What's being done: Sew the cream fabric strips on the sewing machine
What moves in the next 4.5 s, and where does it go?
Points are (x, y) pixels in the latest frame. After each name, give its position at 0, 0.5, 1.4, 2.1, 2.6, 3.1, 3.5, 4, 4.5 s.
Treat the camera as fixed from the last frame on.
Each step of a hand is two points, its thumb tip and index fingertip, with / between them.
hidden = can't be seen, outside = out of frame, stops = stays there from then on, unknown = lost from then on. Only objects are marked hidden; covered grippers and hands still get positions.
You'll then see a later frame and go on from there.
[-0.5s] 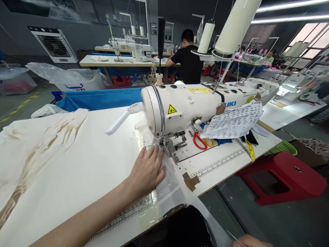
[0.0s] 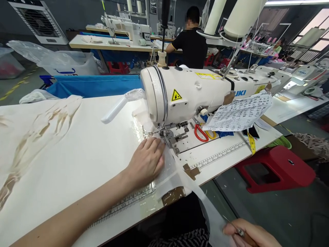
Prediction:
wooden-handled awl: hidden (235, 220) (205, 196) (195, 198) (193, 201) (187, 186) (191, 187) (184, 182) hidden
sheer cream fabric strip: (176, 178) (183, 175) (180, 173) (175, 174) (171, 173) (169, 167) (167, 160) (164, 154) (160, 151)
left hand: (164, 154)/(165, 143) (165, 156)/(167, 145) (165, 155)/(165, 144) (160, 153)/(163, 141) (162, 155)/(165, 144) (163, 157)/(166, 145) (158, 150)/(164, 144) (156, 142)/(159, 143) (157, 144)/(159, 144)

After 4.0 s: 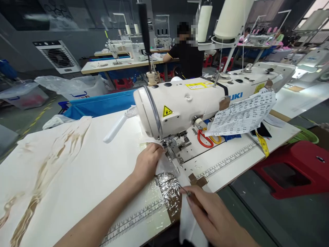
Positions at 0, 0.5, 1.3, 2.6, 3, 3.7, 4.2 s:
wooden-handled awl: (190, 195) hidden hidden (205, 220) (204, 211) (203, 198) (195, 185)
sheer cream fabric strip: (169, 165) (165, 162) (166, 164) (180, 182) (183, 186) (186, 204) (182, 200)
left hand: (160, 152)/(164, 153) (161, 155)/(163, 155) (163, 154)/(162, 153) (162, 162)/(169, 155) (160, 164)/(169, 155) (160, 159)/(169, 153) (159, 159)/(169, 152)
right hand: (189, 199)/(178, 192) (179, 169)/(173, 164) (175, 169)/(171, 162) (209, 225)/(196, 220) unknown

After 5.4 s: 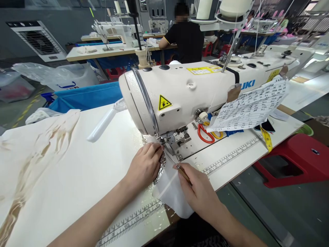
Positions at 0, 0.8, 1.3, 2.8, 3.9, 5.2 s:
wooden-handled awl: (181, 172) (181, 167) hidden hidden hidden (189, 187)
sheer cream fabric strip: (171, 187) (165, 176) (161, 173) (163, 174) (163, 175) (177, 188)
left hand: (158, 157)/(165, 148) (158, 148)/(159, 150) (160, 149)/(160, 150) (159, 148)/(158, 150) (158, 151)/(165, 151) (162, 163)/(167, 149)
right hand: (181, 174)/(173, 171) (181, 175)/(176, 164) (177, 167)/(171, 159) (177, 164)/(171, 156) (174, 164)/(169, 155) (197, 192)/(186, 185)

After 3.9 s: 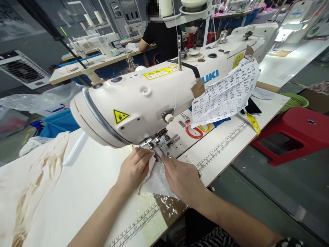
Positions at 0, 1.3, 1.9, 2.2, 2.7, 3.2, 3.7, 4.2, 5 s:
wooden-handled awl: hidden (185, 186) (176, 179) (173, 177) (167, 171) (174, 178) (195, 172) (195, 170) (179, 183)
sheer cream fabric strip: (157, 180) (172, 189) (171, 185) (169, 183) (162, 174) (161, 171) (151, 158) (146, 154) (141, 148)
left hand: (148, 157)/(155, 155) (154, 168)/(158, 153) (159, 173)/(159, 155) (159, 174)/(161, 157) (154, 166)/(157, 153) (159, 169)/(160, 157) (162, 171)/(162, 157) (164, 173)/(163, 158) (160, 166)/(159, 152)
right hand: (167, 166)/(162, 158) (192, 189)/(181, 185) (184, 183)/(176, 179) (181, 181)/(173, 178) (174, 175)/(167, 171) (175, 183)/(171, 188) (191, 171)/(184, 170) (190, 170)/(185, 168) (174, 181)/(166, 179)

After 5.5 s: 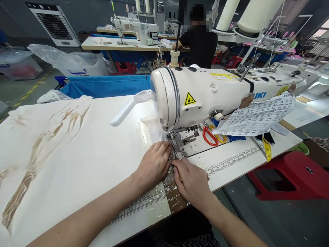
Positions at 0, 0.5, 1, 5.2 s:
wooden-handled awl: (189, 169) (187, 162) (184, 156) hidden
sheer cream fabric strip: (156, 133) (155, 130) (153, 131) (153, 124)
left hand: (169, 157)/(173, 146) (166, 151)/(170, 142) (158, 152)/(161, 145) (52, 208)/(60, 206)
right hand: (177, 166)/(172, 164) (175, 166)/(170, 155) (191, 160)/(183, 150) unknown

